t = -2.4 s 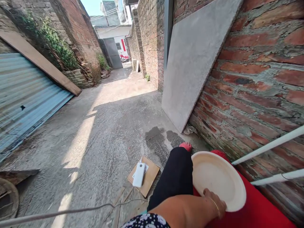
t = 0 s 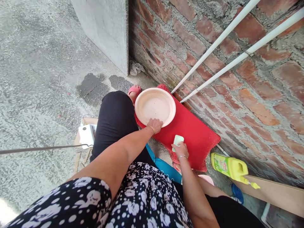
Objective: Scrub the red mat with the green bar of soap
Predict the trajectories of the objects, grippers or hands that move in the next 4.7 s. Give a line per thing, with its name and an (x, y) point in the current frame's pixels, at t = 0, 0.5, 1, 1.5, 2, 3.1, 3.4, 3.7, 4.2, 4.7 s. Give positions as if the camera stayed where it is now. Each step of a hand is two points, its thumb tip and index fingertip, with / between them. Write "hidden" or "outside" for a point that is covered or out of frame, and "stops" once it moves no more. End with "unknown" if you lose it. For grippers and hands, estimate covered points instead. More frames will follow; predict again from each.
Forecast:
green bar of soap: (178, 142) (178, 128) (198, 146) (175, 120) (198, 141) (190, 120) (178, 110) (204, 135) (181, 107) (212, 140)
right hand: (173, 144)/(177, 145) (175, 131)/(179, 131) (193, 144)/(196, 147) (169, 122)/(174, 122) (192, 139)/(196, 142) (184, 120)/(188, 122) (174, 112)/(177, 112) (198, 133)/(201, 137) (176, 109)/(180, 109) (206, 137)/(213, 140)

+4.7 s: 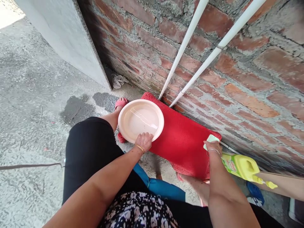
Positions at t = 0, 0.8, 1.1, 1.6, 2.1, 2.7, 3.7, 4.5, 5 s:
green bar of soap: (211, 142) (188, 135) (204, 153) (171, 136) (181, 149) (191, 162) (200, 170) (185, 157) (156, 149)
right hand: (204, 140)/(213, 142) (183, 137)/(188, 136) (198, 149)/(203, 152) (165, 141)/(171, 138) (175, 151)/(181, 150) (184, 161)/(190, 162) (193, 168)/(200, 169) (179, 160)/(185, 159) (153, 155)/(158, 150)

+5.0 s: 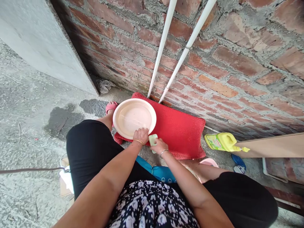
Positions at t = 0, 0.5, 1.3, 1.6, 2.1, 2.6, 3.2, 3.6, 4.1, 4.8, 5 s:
green bar of soap: (153, 141) (184, 146) (168, 141) (180, 142) (166, 133) (173, 137) (182, 142) (162, 139) (185, 147) (160, 124) (179, 132)
right hand: (151, 147)/(155, 142) (178, 148)/(183, 147) (165, 146)/(169, 143) (175, 144)/(179, 144) (163, 137)/(167, 135) (168, 140)/(173, 139) (177, 143)/(181, 144) (159, 144)/(163, 142) (180, 149)/(184, 149) (156, 128)/(160, 127) (174, 134)/(179, 133)

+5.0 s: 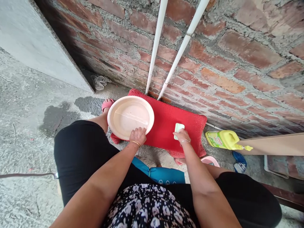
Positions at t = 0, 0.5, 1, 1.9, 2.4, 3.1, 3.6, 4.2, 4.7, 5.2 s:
green bar of soap: (179, 130) (181, 131) (173, 123) (184, 121) (199, 128) (158, 103) (201, 123) (176, 125) (174, 124) (192, 136)
right hand: (173, 133)/(178, 132) (176, 134)/(181, 134) (170, 127)/(174, 123) (181, 124)/(184, 121) (194, 129)/(198, 129) (158, 109)/(160, 105) (196, 124)/(201, 124) (171, 127)/(175, 127) (171, 129)/(175, 126) (182, 134)/(185, 135)

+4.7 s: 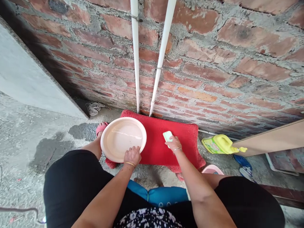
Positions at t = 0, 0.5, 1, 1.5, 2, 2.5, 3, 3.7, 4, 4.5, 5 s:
green bar of soap: (168, 137) (187, 147) (150, 145) (196, 159) (145, 153) (193, 164) (147, 154) (152, 157) (146, 154) (147, 155) (168, 158)
left hand: (137, 152)/(138, 151) (137, 152)/(138, 150) (137, 153)/(138, 150) (137, 153)/(139, 149) (138, 152)/(138, 150) (137, 153)/(139, 150) (143, 151)/(139, 150) (140, 152)/(139, 150) stops
right hand: (166, 143)/(169, 140) (177, 147)/(181, 147) (147, 151)/(152, 147) (187, 155)/(191, 158) (141, 162)/(146, 158) (186, 164)/(190, 165) (141, 160)/(147, 158) (147, 163)/(152, 161) (142, 163)/(147, 159) (143, 163)/(148, 159) (163, 161)/(168, 161)

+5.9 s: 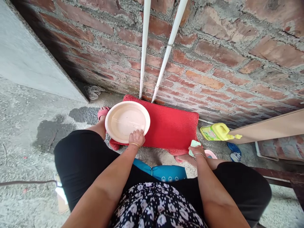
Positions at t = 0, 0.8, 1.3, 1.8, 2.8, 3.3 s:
green bar of soap: (194, 148) (183, 138) (166, 129) (185, 134) (185, 133) (170, 135)
right hand: (188, 146)/(192, 146) (178, 140)/(182, 140) (163, 134)/(166, 131) (176, 135)/(181, 134) (180, 134)/(184, 135) (166, 139)/(170, 137)

